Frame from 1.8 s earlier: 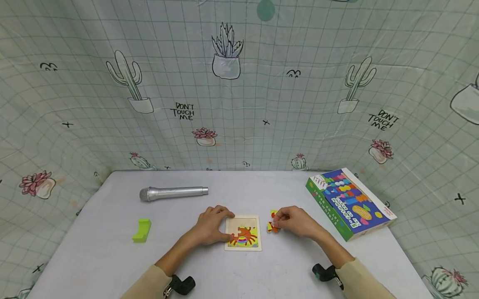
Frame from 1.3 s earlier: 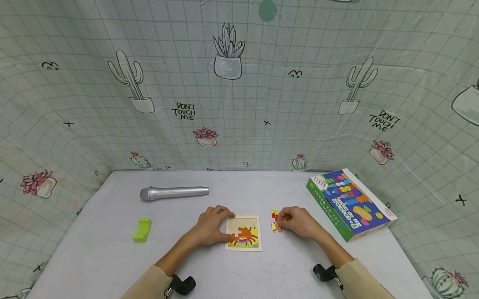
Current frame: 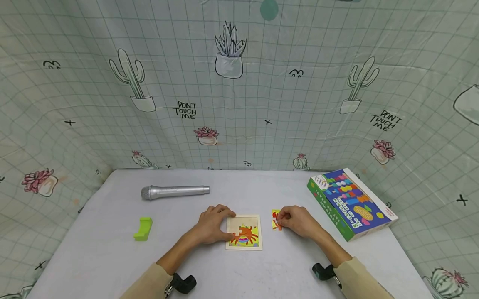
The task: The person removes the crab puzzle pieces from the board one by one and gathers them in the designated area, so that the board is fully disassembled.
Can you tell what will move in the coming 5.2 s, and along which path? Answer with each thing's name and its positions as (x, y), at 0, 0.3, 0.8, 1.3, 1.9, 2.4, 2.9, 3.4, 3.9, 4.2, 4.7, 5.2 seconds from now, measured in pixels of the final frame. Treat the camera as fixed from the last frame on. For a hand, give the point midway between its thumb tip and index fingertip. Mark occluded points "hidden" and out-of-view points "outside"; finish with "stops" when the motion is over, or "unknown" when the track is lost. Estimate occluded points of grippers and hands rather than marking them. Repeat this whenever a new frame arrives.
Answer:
right hand: (279, 220) (280, 220) (282, 222) (283, 225) (283, 225) (275, 223) (248, 227) stops

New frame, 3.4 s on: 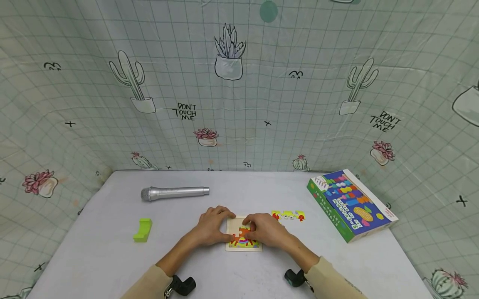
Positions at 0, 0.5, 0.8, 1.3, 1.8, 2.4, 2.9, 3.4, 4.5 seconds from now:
orange crab body puzzle piece: (244, 232) (244, 232) (244, 232) (244, 231) (244, 231) (245, 230) (244, 230) (244, 230) (284, 229)

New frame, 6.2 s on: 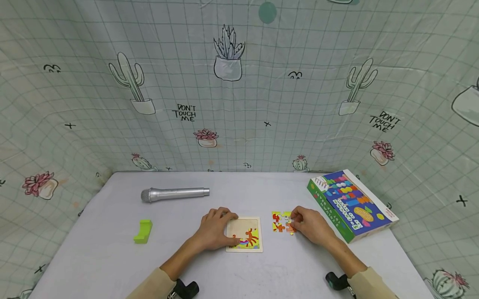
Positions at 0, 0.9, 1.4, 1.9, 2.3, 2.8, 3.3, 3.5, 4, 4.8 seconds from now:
yellow edge puzzle piece with crab arm and dots: (254, 233) (254, 233) (254, 233) (254, 233) (254, 233) (254, 233) (254, 233) (254, 233) (254, 234) (288, 227)
right hand: (292, 219) (291, 221) (289, 220) (263, 227) (257, 232) (257, 232) (257, 232) (257, 232) (258, 231) (290, 223)

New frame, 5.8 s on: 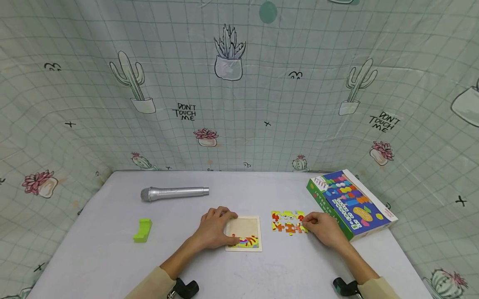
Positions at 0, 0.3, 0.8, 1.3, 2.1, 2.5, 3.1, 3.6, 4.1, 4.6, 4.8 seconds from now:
right hand: (303, 221) (304, 222) (304, 222) (304, 223) (290, 223) (267, 233) (258, 238) stops

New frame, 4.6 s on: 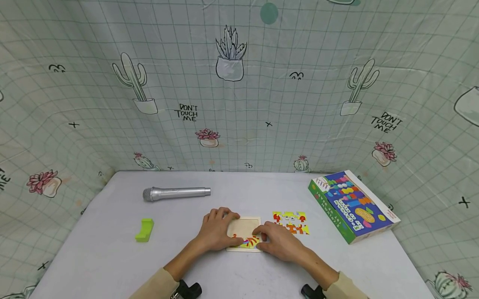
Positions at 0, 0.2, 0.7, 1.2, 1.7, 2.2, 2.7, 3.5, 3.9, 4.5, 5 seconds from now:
right hand: (257, 240) (257, 240) (257, 240) (257, 237) (257, 237) (257, 236) (257, 235) (256, 236) (257, 235) (258, 234) (266, 232)

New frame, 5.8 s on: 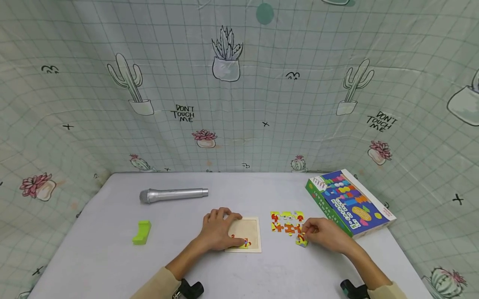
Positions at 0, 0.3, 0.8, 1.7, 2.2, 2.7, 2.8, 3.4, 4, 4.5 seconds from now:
right hand: (303, 233) (305, 234) (305, 235) (305, 234) (294, 230) (256, 236) (251, 238) (247, 241) (247, 240) (250, 239)

